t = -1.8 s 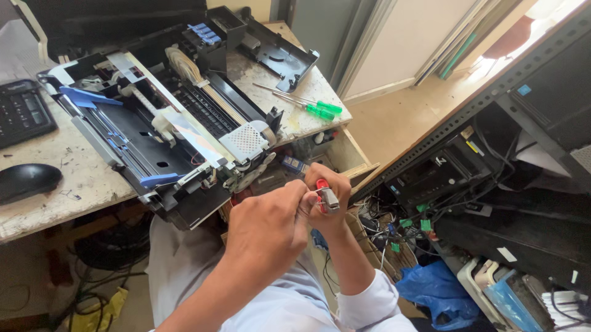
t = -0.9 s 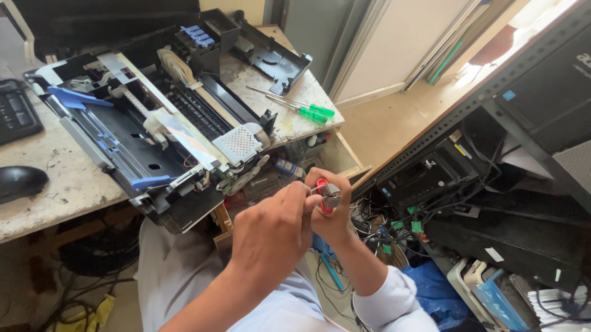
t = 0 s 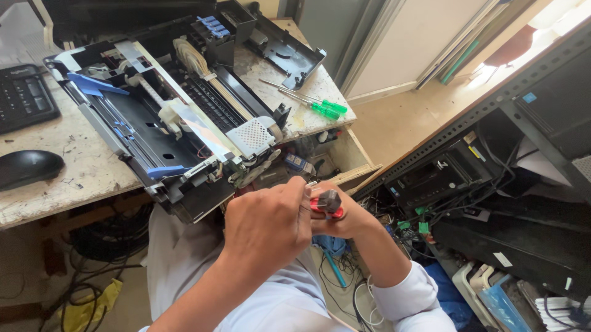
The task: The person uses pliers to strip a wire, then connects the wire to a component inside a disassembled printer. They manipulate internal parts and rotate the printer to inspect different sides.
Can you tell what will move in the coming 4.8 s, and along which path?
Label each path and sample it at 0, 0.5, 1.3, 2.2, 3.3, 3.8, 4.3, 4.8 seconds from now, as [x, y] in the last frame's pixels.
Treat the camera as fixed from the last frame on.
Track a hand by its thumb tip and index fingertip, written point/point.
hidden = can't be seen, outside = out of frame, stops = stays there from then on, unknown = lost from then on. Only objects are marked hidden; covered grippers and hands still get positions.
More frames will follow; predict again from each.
red-handled pliers: [328, 204] [323, 202] [349, 171] [350, 197] [334, 191] [332, 188] stops
metal tweezers: [309, 192] [308, 194] [326, 205] [343, 210] [331, 202] stops
left hand: [306, 196]/[297, 200] [304, 194]/[293, 202] [322, 214]/[318, 210] [335, 218]/[323, 214] [326, 211]/[311, 208] [328, 208]/[313, 211] [320, 215]/[314, 207] [321, 217]/[313, 213]
right hand: [302, 229]/[309, 220] [297, 218]/[306, 217] [323, 170]/[338, 180] [334, 217]/[328, 192] [328, 206]/[314, 181] [310, 187]/[315, 178] [312, 185]/[304, 164] [315, 171]/[312, 153]

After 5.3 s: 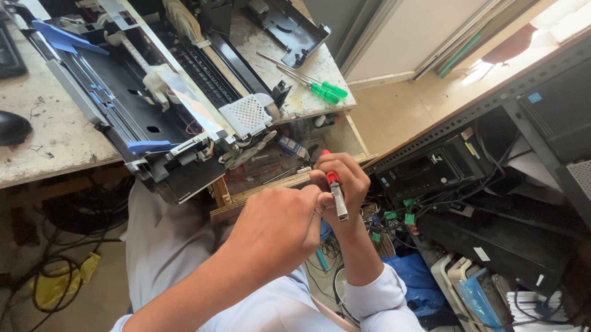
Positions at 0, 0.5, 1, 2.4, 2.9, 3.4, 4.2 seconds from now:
left hand: [315, 212]/[308, 215] [324, 206]/[310, 218] stops
right hand: [319, 186]/[320, 172] [320, 183]/[318, 179] [308, 183]/[305, 189] [312, 186]/[306, 190] [326, 197]/[304, 190] [297, 182]/[304, 181] [303, 187]/[299, 174]

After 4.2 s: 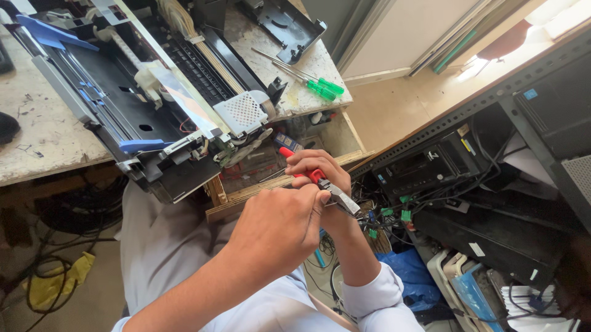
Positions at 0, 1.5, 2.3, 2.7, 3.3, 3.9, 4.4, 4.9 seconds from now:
right hand: [302, 185]/[298, 172] [296, 175]/[284, 154] [291, 179]/[281, 163] [302, 178]/[281, 163] [287, 180]/[281, 174] [282, 185]/[283, 177] stops

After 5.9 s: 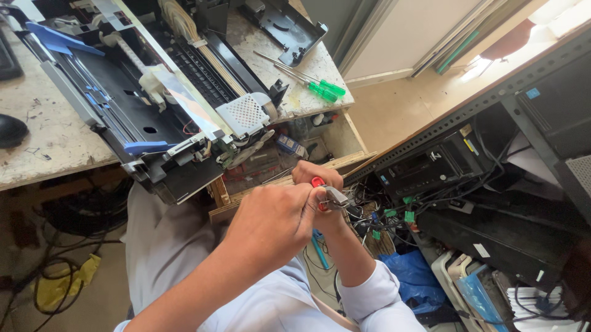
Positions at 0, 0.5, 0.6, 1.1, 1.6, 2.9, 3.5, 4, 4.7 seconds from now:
red-handled pliers: [324, 190] [320, 193] [319, 193] [322, 199] [314, 200] [326, 185] [325, 187] [321, 187] [314, 181]
metal tweezers: [321, 199] [309, 194] [308, 195] [310, 205] [303, 205] [319, 206] stops
left hand: [319, 198]/[305, 212] [291, 206]/[295, 179] [292, 204]/[295, 182] [307, 199]/[296, 206] [297, 207]/[301, 204] [319, 220]/[311, 196] [325, 223]/[314, 197] [325, 221]/[313, 196] [315, 217]/[311, 192]
right hand: [307, 190]/[309, 191] [285, 191]/[298, 195] [288, 192]/[297, 193] [291, 194]/[311, 193] [288, 203]/[302, 197] [305, 188]/[319, 187] [302, 191]/[312, 183] [295, 201]/[301, 184] [289, 188]/[297, 172]

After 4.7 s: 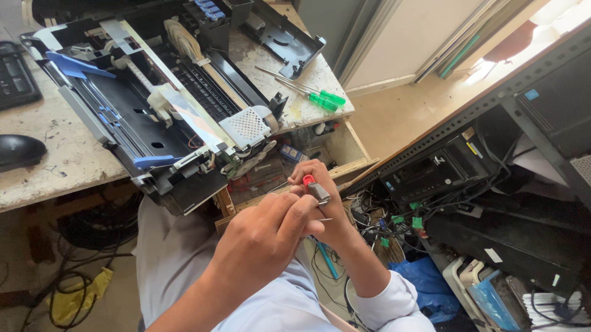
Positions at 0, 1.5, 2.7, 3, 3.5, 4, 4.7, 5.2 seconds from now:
red-handled pliers: [314, 187] [328, 192] [321, 191] [319, 193] [315, 191] [321, 198] [336, 170] [333, 157]
left hand: [313, 222]/[308, 197] [321, 226]/[309, 198] [317, 222]/[306, 192] [316, 219]/[305, 192] [318, 220]/[303, 195] [318, 222]/[309, 201] [313, 221]/[303, 210] [304, 220]/[306, 215]
right hand: [290, 195]/[297, 179] [315, 175]/[321, 182] [303, 194]/[309, 181] [299, 194]/[303, 179] [300, 187]/[303, 177] [302, 194]/[315, 191] [316, 159]/[321, 160] [329, 143]/[321, 153]

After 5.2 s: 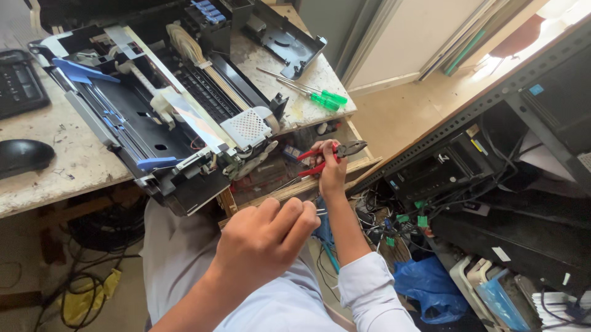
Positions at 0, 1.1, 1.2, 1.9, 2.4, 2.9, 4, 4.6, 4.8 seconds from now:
red-handled pliers: [334, 154] [330, 152] [330, 152] [330, 151] [328, 152] [323, 149] [335, 148] [271, 95] [245, 72]
metal tweezers: [316, 212] [288, 232] [288, 232] [285, 233] [274, 218] [272, 230] [113, 73] [134, 74] [113, 65]
left hand: [304, 216]/[305, 211] [320, 217]/[313, 228] [318, 219]/[312, 229] [321, 221]/[314, 234] [314, 224]/[312, 203] [278, 236]/[280, 229] [104, 86]/[115, 65] [136, 75]/[136, 64] [120, 66]/[119, 57]
right hand: [330, 141]/[323, 150] [324, 138]/[315, 146] [323, 139]/[317, 146] [323, 137]/[314, 145] [321, 137]/[313, 145] [315, 135]/[308, 146] [334, 127]/[327, 135] [258, 84]/[268, 74] [251, 43]/[258, 37]

